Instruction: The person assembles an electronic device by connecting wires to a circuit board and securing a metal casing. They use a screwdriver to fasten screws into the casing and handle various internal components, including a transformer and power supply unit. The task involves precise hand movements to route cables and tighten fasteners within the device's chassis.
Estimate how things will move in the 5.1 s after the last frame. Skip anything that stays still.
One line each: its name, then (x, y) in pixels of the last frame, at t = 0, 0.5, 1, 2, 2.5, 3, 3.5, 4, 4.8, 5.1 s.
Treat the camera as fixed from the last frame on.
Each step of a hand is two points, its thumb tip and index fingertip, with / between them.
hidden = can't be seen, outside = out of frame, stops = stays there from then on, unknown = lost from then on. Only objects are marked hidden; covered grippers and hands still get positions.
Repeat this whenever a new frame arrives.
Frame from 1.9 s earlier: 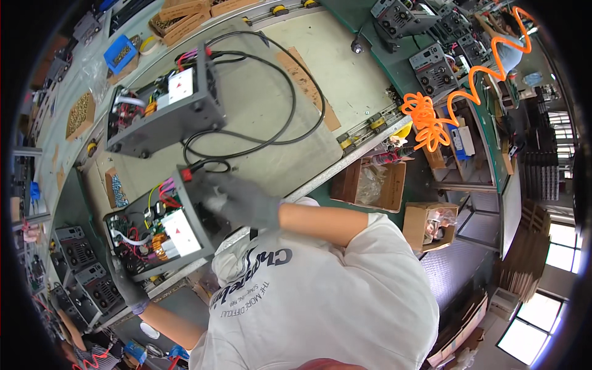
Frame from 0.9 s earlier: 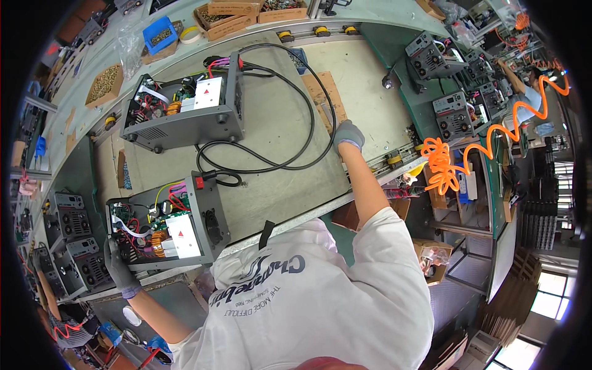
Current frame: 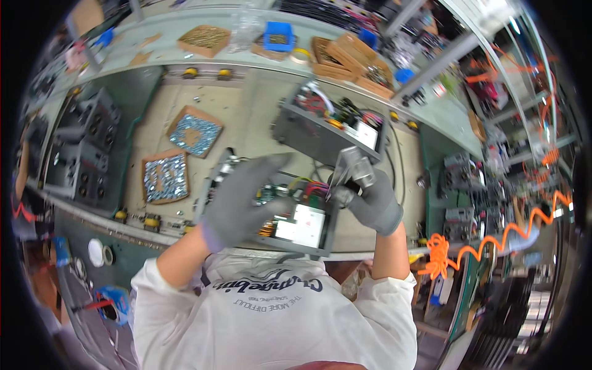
bent silver metal connector strip: (346, 166) (125, 134) (165, 164) (140, 197) (200, 167) (239, 173) (267, 182) hidden hidden hidden
bent silver metal connector strip: (361, 170) (291, 125) (278, 151) hidden hidden hidden (271, 153) stops
small silver bolt: hidden hidden hidden (203, 175) (238, 169) (259, 166) hidden hidden hidden hidden
left hand: (277, 205)/(282, 159) (145, 141)/(156, 138) (176, 178)/(167, 172) (200, 182)/(188, 176) (201, 193)/(220, 168) (220, 199)/(242, 183) (239, 206)/(240, 192) (188, 187)/(203, 178) (194, 190)/(209, 179) (195, 190)/(209, 181)
right hand: (338, 191)/(336, 177) (300, 140)/(297, 132) (292, 159)/(298, 153) (227, 185)/(222, 179) (244, 183)/(238, 176) (247, 180)/(243, 159) (281, 146)/(253, 145) (233, 215)/(236, 210) (231, 218)/(232, 214) (227, 219)/(228, 217)

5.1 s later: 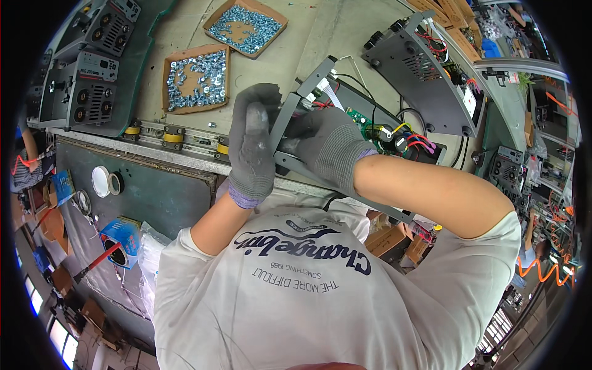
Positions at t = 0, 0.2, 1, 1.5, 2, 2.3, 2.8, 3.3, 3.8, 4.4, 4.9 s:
left hand: (253, 103)/(271, 91) (254, 106)/(273, 92) (254, 110)/(274, 95) (255, 113)/(276, 97) (259, 112)/(277, 98) (256, 112)/(278, 99) (259, 113)/(275, 98) (262, 114)/(275, 98) (262, 119)/(277, 103) (259, 120)/(273, 101) (258, 123)/(270, 103)
right hand: (286, 146)/(285, 142) (289, 145)/(290, 136) (299, 144)/(287, 137) (294, 143)/(292, 135) (295, 145)/(287, 135) (305, 143)/(290, 131) (295, 145)/(288, 138) (292, 149)/(290, 142) (291, 150)/(289, 142) (291, 145)/(283, 137) (288, 150)/(286, 147)

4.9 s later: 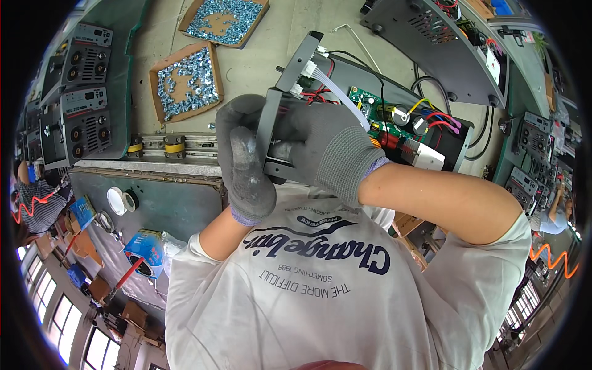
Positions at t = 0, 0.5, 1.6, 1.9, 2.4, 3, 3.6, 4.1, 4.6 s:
open gray welder chassis with circuit board: (363, 126) (362, 124) (362, 124) (365, 127) (366, 123) (368, 130) (371, 127) (371, 132) (367, 143)
bent silver metal connector strip: hidden (295, 150) (314, 126) (289, 134) hidden hidden hidden hidden (295, 130)
left hand: (236, 133)/(255, 99) (280, 165)/(256, 134) (238, 141)/(248, 100) (233, 126)/(264, 84) (236, 129)/(267, 85) (236, 146)/(265, 94) (246, 126)/(274, 94) (244, 128)/(274, 91) (296, 157)/(281, 135)
right hand: (289, 146)/(288, 141) (300, 152)/(299, 136) (323, 135)/(322, 115) (302, 137)/(303, 125) (291, 133)/(293, 123) (289, 140)/(290, 127) (292, 135)/(294, 124) (293, 137)/(287, 126) (322, 140)/(297, 118)

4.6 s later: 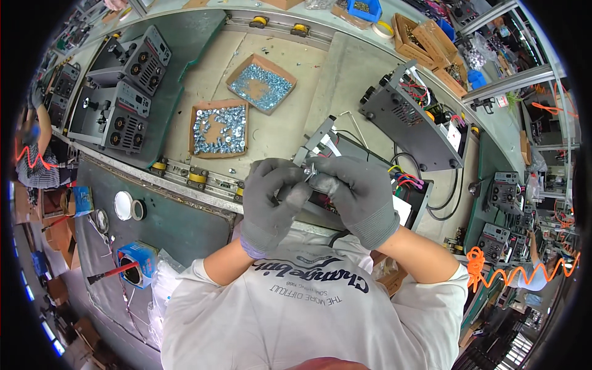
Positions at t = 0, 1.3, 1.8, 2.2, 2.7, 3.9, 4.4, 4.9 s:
bent silver metal connector strip: (314, 172) hidden hidden hidden (303, 188) (296, 189) hidden hidden
left hand: (310, 191)/(301, 177) (266, 167)/(282, 146) (267, 168)/(282, 147) (265, 170)/(283, 150) (295, 183)/(273, 157) (272, 181)/(284, 150) (273, 179)/(285, 152) (273, 180)/(288, 156)
right hand: (329, 180)/(316, 165) (299, 189)/(301, 185) (303, 189)/(305, 183) (309, 187)/(306, 177) (310, 183)/(312, 179) (306, 188)/(307, 185) (301, 189)/(299, 185) (304, 189)/(304, 182)

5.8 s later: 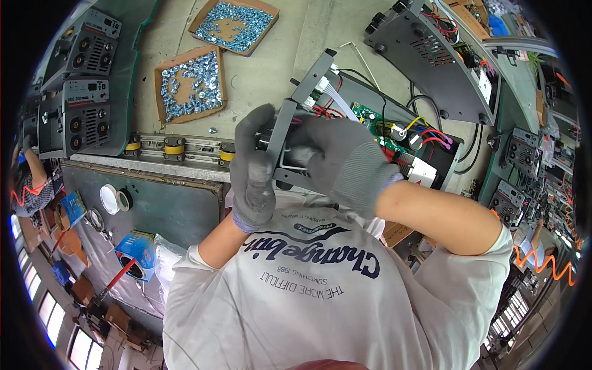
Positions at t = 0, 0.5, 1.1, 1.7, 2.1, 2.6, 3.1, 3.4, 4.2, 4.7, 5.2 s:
open gray welder chassis with circuit board: (361, 139) (360, 152) (357, 140) (356, 142) stops
bent silver metal connector strip: (286, 158) (303, 154) hidden hidden hidden hidden hidden hidden hidden hidden hidden
left hand: (258, 158)/(269, 113) (301, 175)/(290, 161) (240, 140)/(266, 101) (243, 139)/(268, 104) (242, 142)/(268, 105) (243, 143)/(270, 107) (240, 143)/(271, 107) (247, 143)/(275, 110) (235, 151)/(277, 116) (247, 144)/(283, 118) (244, 145)/(273, 114)
right hand: (304, 153)/(298, 147) (319, 163)/(315, 150) (295, 149)/(299, 144) (299, 146)/(302, 139) (289, 154)/(289, 151) (309, 149)/(294, 138) (297, 151)/(293, 140) (302, 152)/(302, 148) (304, 157)/(301, 147) (309, 155)/(312, 143) (290, 159)/(285, 155)

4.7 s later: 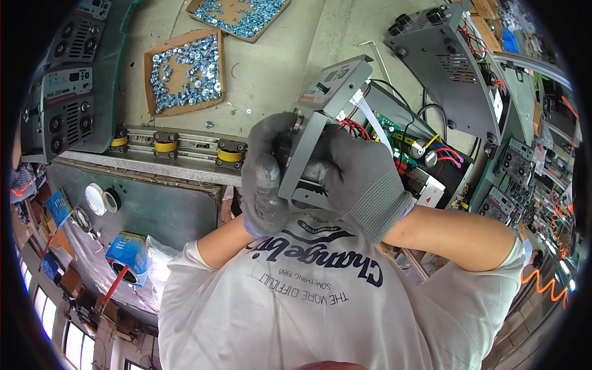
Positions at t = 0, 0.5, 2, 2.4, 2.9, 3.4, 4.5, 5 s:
open gray welder chassis with circuit board: (370, 155) (370, 154) (374, 152) (385, 161) stops
bent silver metal connector strip: (381, 61) (381, 61) (381, 61) (381, 61) (381, 61) (365, 41) hidden hidden
small silver bolt: hidden hidden hidden hidden hidden hidden (496, 78) (501, 108)
left hand: (262, 157)/(295, 120) (258, 158)/(284, 116) (258, 158)/(282, 114) (194, 87)/(182, 77) (175, 83)/(176, 66) (220, 6)/outside (512, 95)/(489, 77) (526, 135)/(497, 113)
right hand: (323, 164)/(326, 150) (305, 170)/(296, 163) (312, 153)/(304, 141) (347, 225)/(341, 195) (377, 82)/(383, 73) (362, 59)/(364, 56) (516, 76)/(501, 50) (487, 117)/(510, 100)

